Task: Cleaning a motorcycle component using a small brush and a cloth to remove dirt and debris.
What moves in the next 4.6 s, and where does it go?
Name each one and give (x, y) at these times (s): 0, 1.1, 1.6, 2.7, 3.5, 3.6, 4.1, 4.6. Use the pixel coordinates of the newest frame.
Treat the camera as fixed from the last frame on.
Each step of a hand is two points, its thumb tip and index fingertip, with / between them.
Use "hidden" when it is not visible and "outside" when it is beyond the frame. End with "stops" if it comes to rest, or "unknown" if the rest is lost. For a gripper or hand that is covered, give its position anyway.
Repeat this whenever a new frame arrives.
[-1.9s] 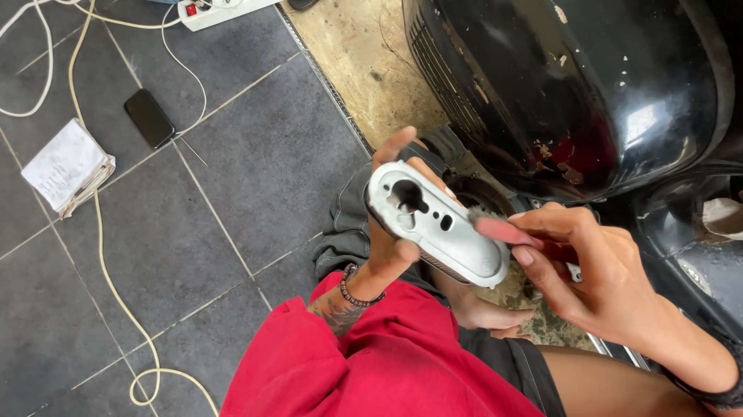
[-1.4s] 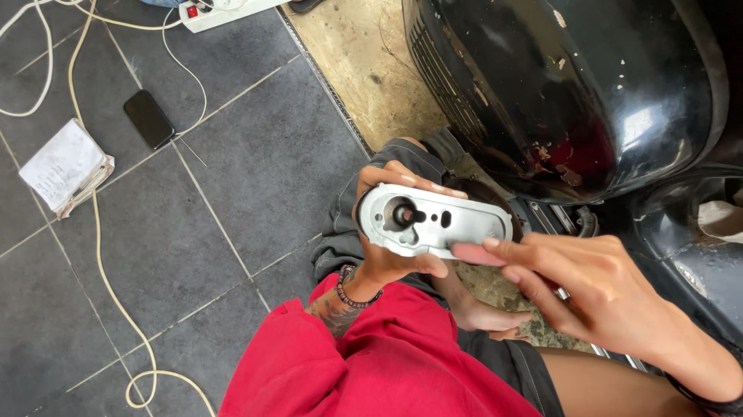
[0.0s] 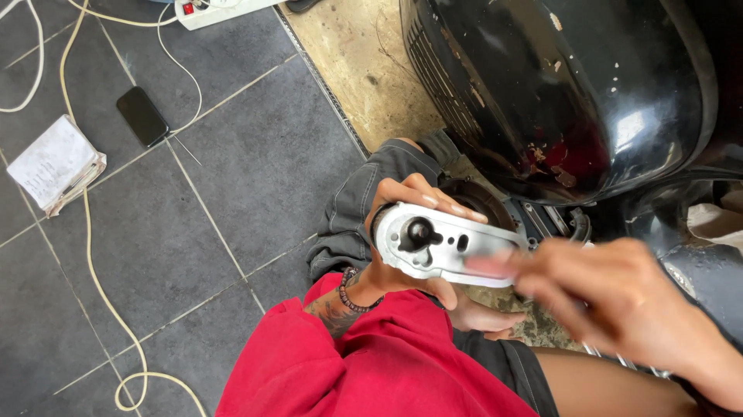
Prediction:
oval metal air filter: (449, 246) (477, 245) (479, 246) (665, 335) (644, 355) (625, 338) (595, 287) (602, 304)
red toothbrush: (502, 266) (535, 259) (585, 213) (740, 371) (705, 352) (706, 337) (612, 313) (630, 323)
left hand: (448, 306)/(428, 207) (466, 304)/(454, 205) (456, 296)/(456, 199) (642, 372)/(635, 285) (628, 390)/(611, 310) (608, 377)/(584, 283) (580, 340)/(557, 245) (583, 353)/(569, 267)
right hand: (532, 291)/(536, 287) (590, 287)/(553, 250) (616, 245)/(582, 207) outside outside outside (653, 332)/(646, 303) (673, 346)/(663, 315)

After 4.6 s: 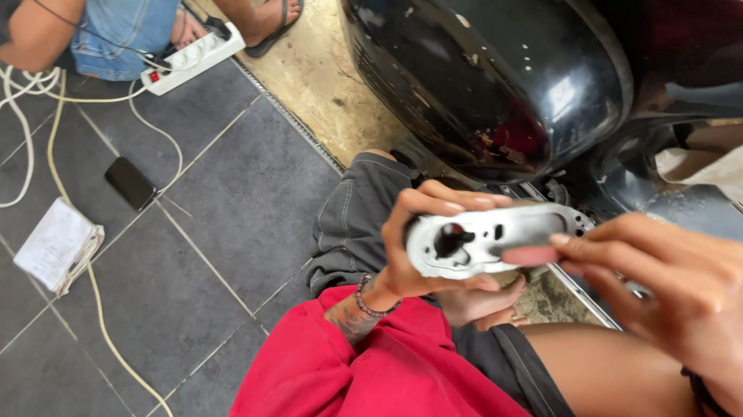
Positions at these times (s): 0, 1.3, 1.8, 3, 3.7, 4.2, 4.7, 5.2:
oval metal air filter: (490, 240) (512, 248) (505, 237) (503, 254) (503, 281) (491, 259) (493, 255) (505, 271)
red toothbrush: (543, 255) (562, 253) (530, 267) (553, 262) (526, 281) (568, 252) (564, 253) (537, 301)
left hand: (487, 287)/(454, 214) (513, 297)/(484, 227) (508, 289)/(479, 217) (493, 297)/(479, 228) (516, 325)/(505, 252) (485, 309)/(462, 235) (490, 302)/(464, 229) (503, 319)/(487, 245)
right hand: (585, 267)/(564, 240) (591, 264)/(587, 244) (558, 283)/(547, 260) (580, 280)/(579, 267) (556, 289)/(546, 267) (618, 268)/(592, 243) (598, 270)/(590, 250) (570, 315)/(561, 296)

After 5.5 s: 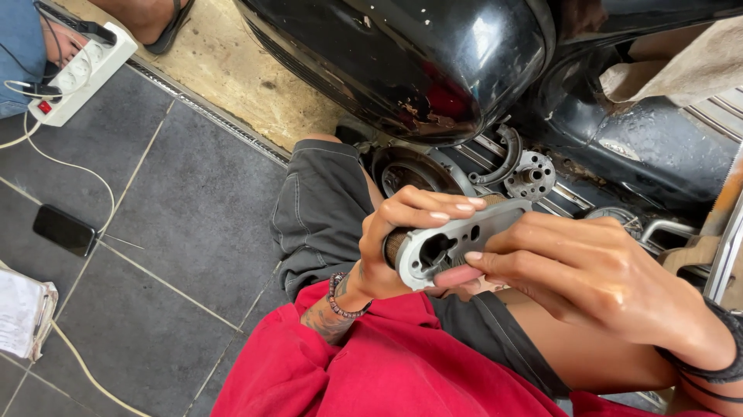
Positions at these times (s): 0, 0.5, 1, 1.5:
oval metal air filter: (459, 241) (463, 242) (454, 255) (456, 270)
red toothbrush: (467, 273) (472, 273) (470, 264) (478, 290)
left hand: (475, 283)/(441, 221) (472, 292)/(442, 218) (486, 302)/(472, 226) (483, 331)/(480, 240)
right hand: (504, 293)/(478, 259) (510, 287)/(483, 259) (501, 288)/(493, 261) (523, 310)/(487, 279)

